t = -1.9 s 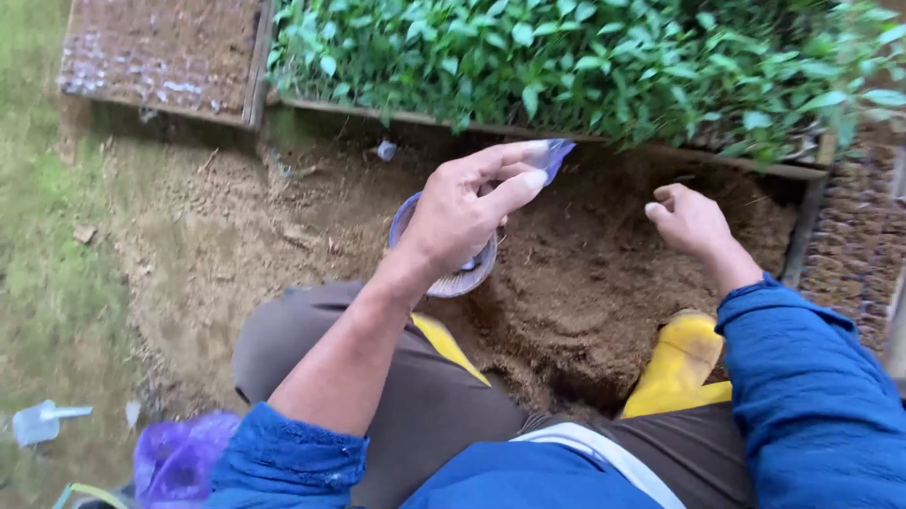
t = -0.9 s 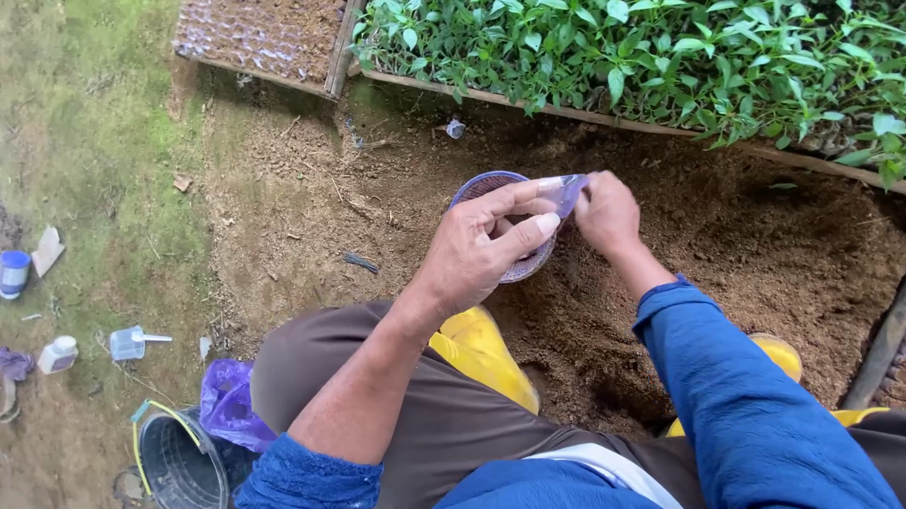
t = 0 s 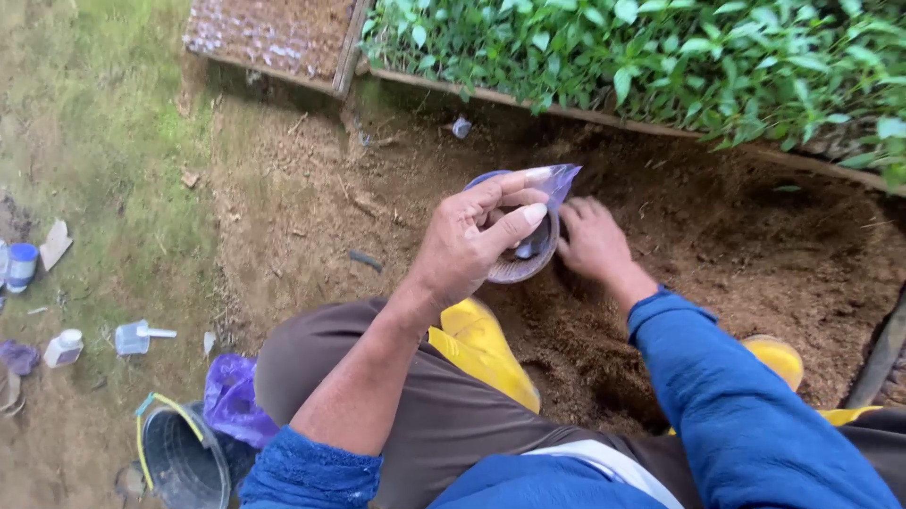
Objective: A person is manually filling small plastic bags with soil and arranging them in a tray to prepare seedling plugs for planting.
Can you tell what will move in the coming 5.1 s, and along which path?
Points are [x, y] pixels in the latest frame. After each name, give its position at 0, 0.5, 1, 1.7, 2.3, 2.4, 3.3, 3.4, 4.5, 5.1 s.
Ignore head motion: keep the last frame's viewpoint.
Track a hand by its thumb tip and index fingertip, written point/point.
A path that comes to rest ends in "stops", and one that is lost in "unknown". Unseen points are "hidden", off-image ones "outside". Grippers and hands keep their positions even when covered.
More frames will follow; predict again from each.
small translucent plastic seedling bag: [556, 184] [561, 185] [569, 184] [610, 221] [617, 217] [619, 217] [596, 209] [594, 200] [600, 209] [603, 214]
left hand: [538, 212]/[541, 177] [552, 215]/[554, 180] [575, 221]/[577, 188] [611, 259]/[613, 236] [611, 261]/[613, 231] [610, 259]/[616, 228] [591, 245]/[583, 221] [591, 242]/[590, 211] [593, 249]/[599, 219] [603, 262]/[595, 242]
right hand: [552, 238]/[558, 207] [558, 238]/[566, 233] [638, 148]/[615, 172] [660, 115]/[633, 179] [654, 132]/[629, 202] [646, 146]/[611, 205] [627, 194]/[588, 204] [645, 181]/[610, 187] [692, 128]/[655, 158] [647, 137]/[625, 198]

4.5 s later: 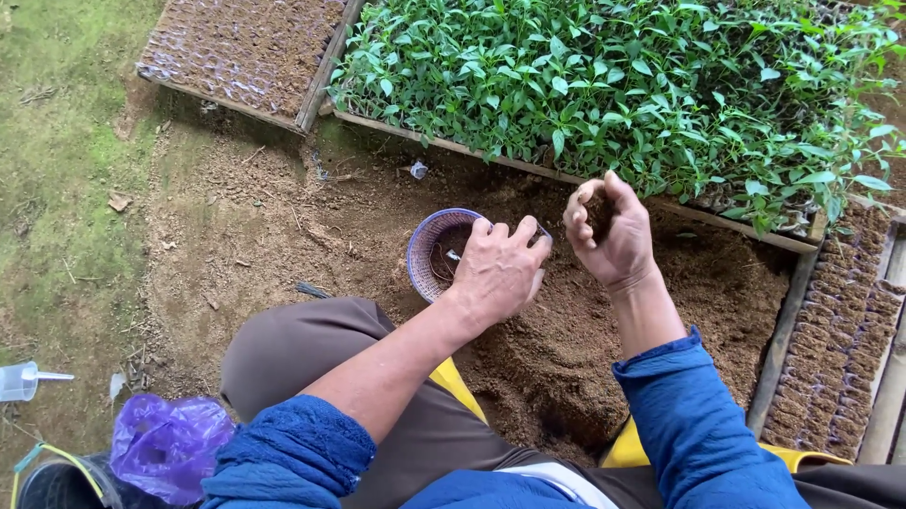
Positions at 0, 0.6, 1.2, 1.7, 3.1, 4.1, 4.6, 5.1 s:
small translucent plastic seedling bag: [541, 236] [544, 242] [541, 237] [536, 233] [542, 214] [557, 205] [610, 227] [713, 283]
left hand: [536, 271]/[540, 245] [544, 283]/[537, 267] [534, 264]/[531, 252] [531, 255]/[529, 236] [554, 240]/[554, 199] [573, 230]/[571, 191] [633, 259]/[631, 209] [723, 325]/[735, 273]
right hand: [610, 173]/[584, 195] [578, 174]/[562, 222] [583, 222]/[540, 230] [535, 242]/[515, 208] [594, 199]/[554, 191] [527, 330]/[536, 315] [643, 210]/[624, 233] [903, 93]/[841, 152]

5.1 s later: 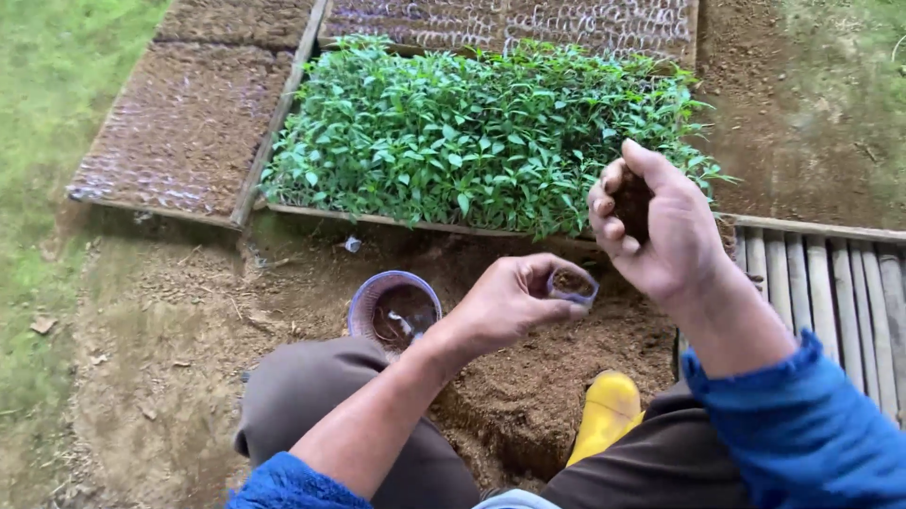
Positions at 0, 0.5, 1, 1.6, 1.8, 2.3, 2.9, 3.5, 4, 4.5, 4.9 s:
small translucent plastic seedling bag: [572, 288] [557, 271] [550, 258] [552, 256] [554, 259] [552, 255] [531, 228] [524, 230] [529, 225] [526, 243] [526, 245]
left hand: [584, 318]/[587, 278] [565, 288]/[567, 267] [557, 272]/[563, 253] [561, 273]/[564, 256] [560, 275]/[561, 260] [562, 272]/[566, 253] [539, 244]/[547, 223] [533, 249]/[544, 223] [538, 245]/[546, 224] [530, 237]/[541, 231] [541, 244]/[550, 236]
right hand: [629, 142]/[608, 182] [596, 153]/[587, 190] [571, 146]/[570, 188] [571, 152]/[570, 194] [569, 155]/[571, 197] [573, 166]/[575, 205] [553, 257]/[528, 195] [540, 260]/[515, 201] [549, 232]/[527, 194] [529, 271]/[512, 215] [527, 264]/[511, 219]

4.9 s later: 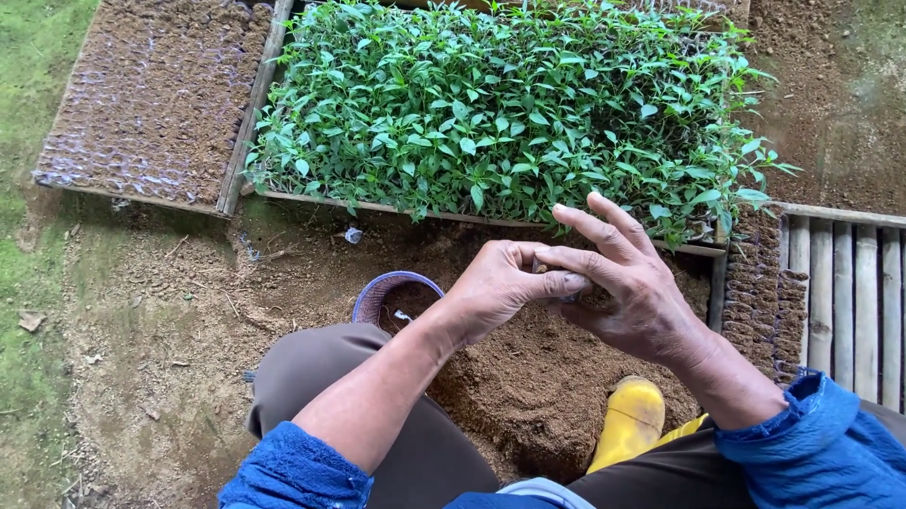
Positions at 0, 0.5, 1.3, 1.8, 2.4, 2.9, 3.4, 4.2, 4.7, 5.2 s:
small translucent plastic seedling bag: [561, 281] [563, 279] [560, 272] [563, 276] [560, 273] [564, 279] [552, 272] [726, 222] [872, 408] [820, 268]
left hand: [582, 285]/[591, 272] [568, 267]/[582, 260] [589, 291]/[592, 264] [571, 268]/[586, 260] [587, 294]/[590, 269] [575, 280]/[591, 266] [570, 294]/[566, 224] [544, 288]/[526, 200] [534, 325]/[517, 261] [512, 350]/[493, 291]
right hand: [559, 299]/[544, 251] [566, 298]/[551, 242] [562, 288]/[549, 246] [561, 296]/[549, 243] [562, 289]/[550, 249] [555, 302]/[547, 250] [589, 290]/[584, 213] [730, 233]/[755, 214] [879, 416]/[882, 411] [830, 277]/[835, 265]

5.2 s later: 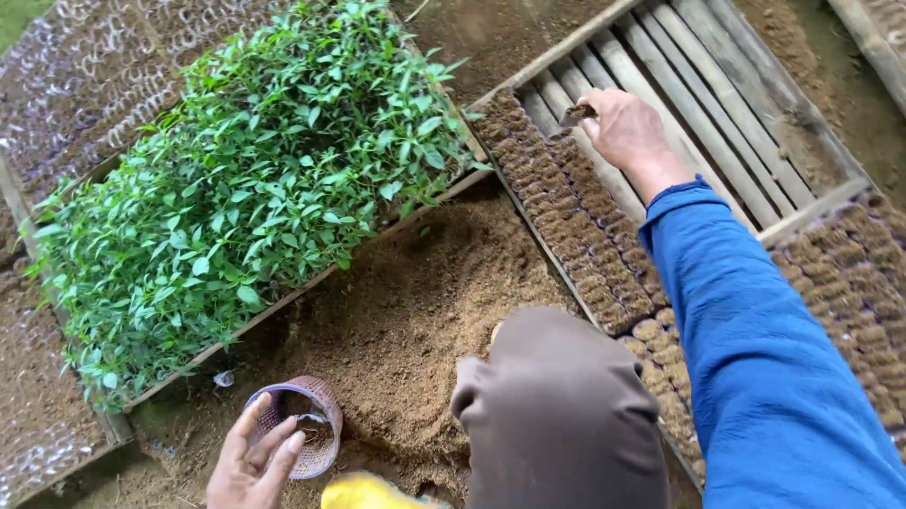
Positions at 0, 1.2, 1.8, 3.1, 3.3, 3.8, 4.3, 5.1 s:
small translucent plastic seedling bag: [576, 116] [559, 137] [559, 137] hidden hidden hidden hidden hidden
small translucent plastic seedling bag: hidden hidden hidden hidden hidden [337, 408] [314, 414] [273, 478]
left hand: [301, 442]/[263, 400] [280, 461]/[246, 427] outside/[152, 464] [275, 439]/[291, 420] [310, 422]/[307, 396] [332, 401]/[327, 404] [295, 417]/[299, 405] [263, 471]/[272, 471]
right hand: [585, 119]/[582, 106] [618, 112]/[592, 79] [577, 190]/[579, 122] [391, 421]/[339, 383] [397, 401]/[351, 360] [388, 407]/[349, 361] [386, 408]/[351, 365] [294, 471]/[289, 423]

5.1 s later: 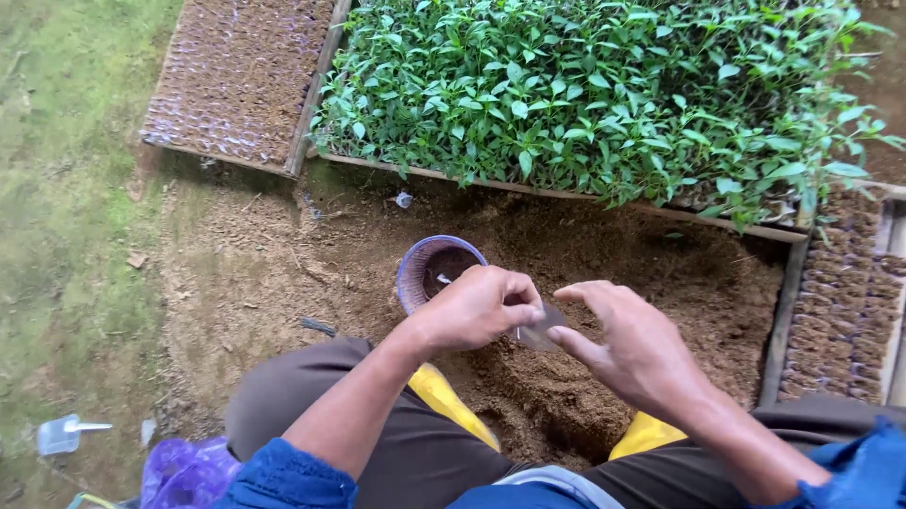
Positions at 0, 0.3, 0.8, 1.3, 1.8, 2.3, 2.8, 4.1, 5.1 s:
small translucent plastic seedling bag: [539, 327] [557, 294] [558, 298] [558, 285] [555, 280] [537, 277] [565, 241] [568, 239] [557, 245]
left hand: [539, 316]/[538, 321] [546, 295]/[547, 289] [556, 278]/[557, 288] [555, 259]/[535, 287] [552, 251]/[549, 268] [540, 245]/[542, 266] [537, 244]/[541, 246] [550, 260]/[547, 246] [543, 250]/[545, 251]
right hand: [553, 336]/[560, 295] [568, 297]/[566, 298] [564, 280]/[563, 276] [563, 258]/[564, 285] [564, 257]/[562, 284] [538, 285]/[541, 264] [574, 248]/[562, 255] stops

